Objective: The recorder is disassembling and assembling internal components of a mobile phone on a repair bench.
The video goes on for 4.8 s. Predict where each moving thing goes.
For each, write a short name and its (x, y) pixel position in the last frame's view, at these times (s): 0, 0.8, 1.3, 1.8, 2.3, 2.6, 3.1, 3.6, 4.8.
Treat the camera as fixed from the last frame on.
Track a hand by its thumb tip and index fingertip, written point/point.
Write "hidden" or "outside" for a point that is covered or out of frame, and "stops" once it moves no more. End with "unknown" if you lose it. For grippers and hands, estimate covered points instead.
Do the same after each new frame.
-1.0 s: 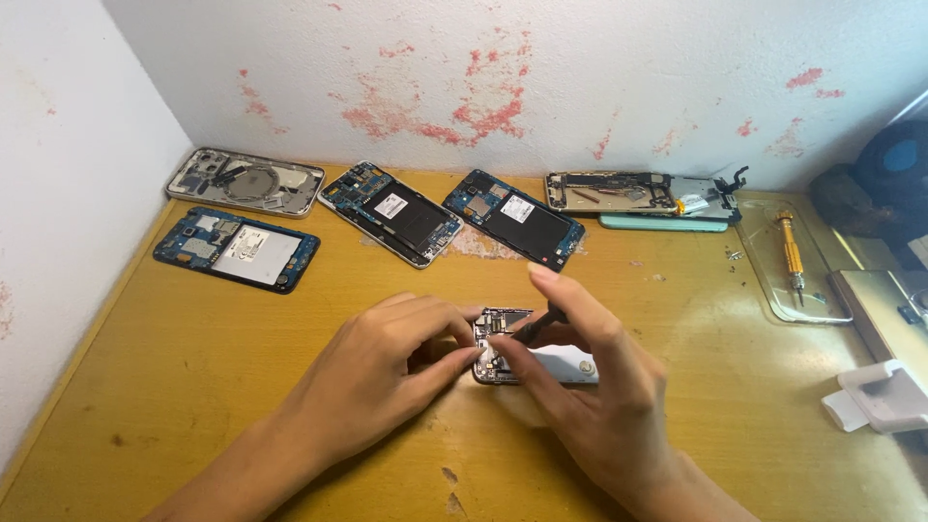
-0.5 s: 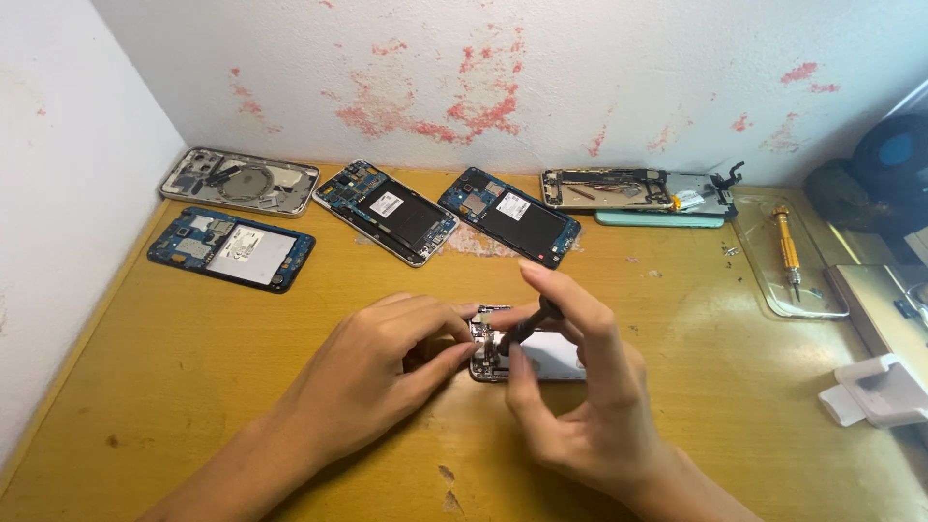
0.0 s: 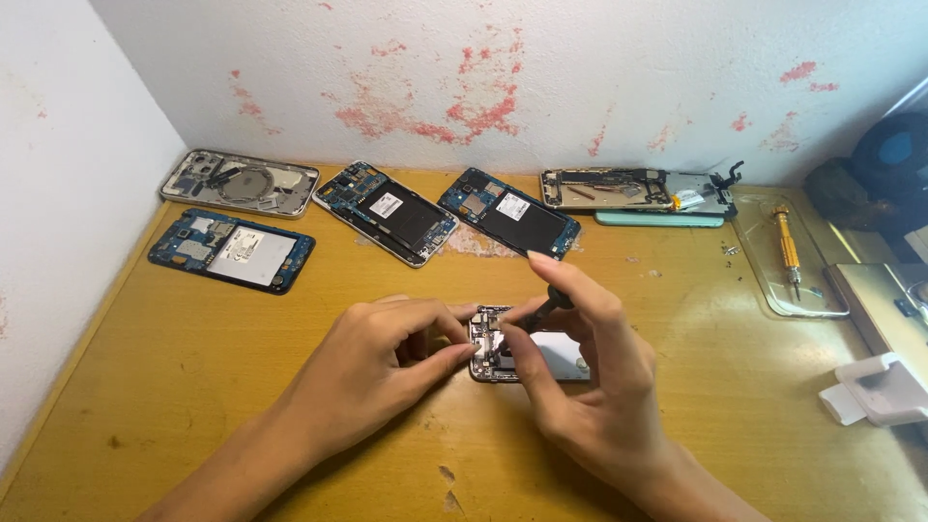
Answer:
black precision screwdriver: (534, 318) (532, 329) (531, 321) (552, 306) (551, 300) (548, 315) (535, 326) (498, 353) (549, 316)
left hand: (465, 354)/(454, 345) (467, 355)/(457, 347) (471, 358)/(456, 346) (472, 356)/(477, 342) (470, 356)/(473, 346) (467, 345)/(451, 337) (469, 355)/(461, 348) (470, 355)/(462, 349) (467, 346)/(474, 341)
right hand: (506, 340)/(546, 261) (504, 346)/(546, 272) (508, 341)/(547, 259) (544, 320)/(596, 229) (541, 317)/(604, 227) (535, 326)/(581, 245) (519, 340)/(561, 258) (502, 337)/(510, 287) (528, 331)/(587, 247)

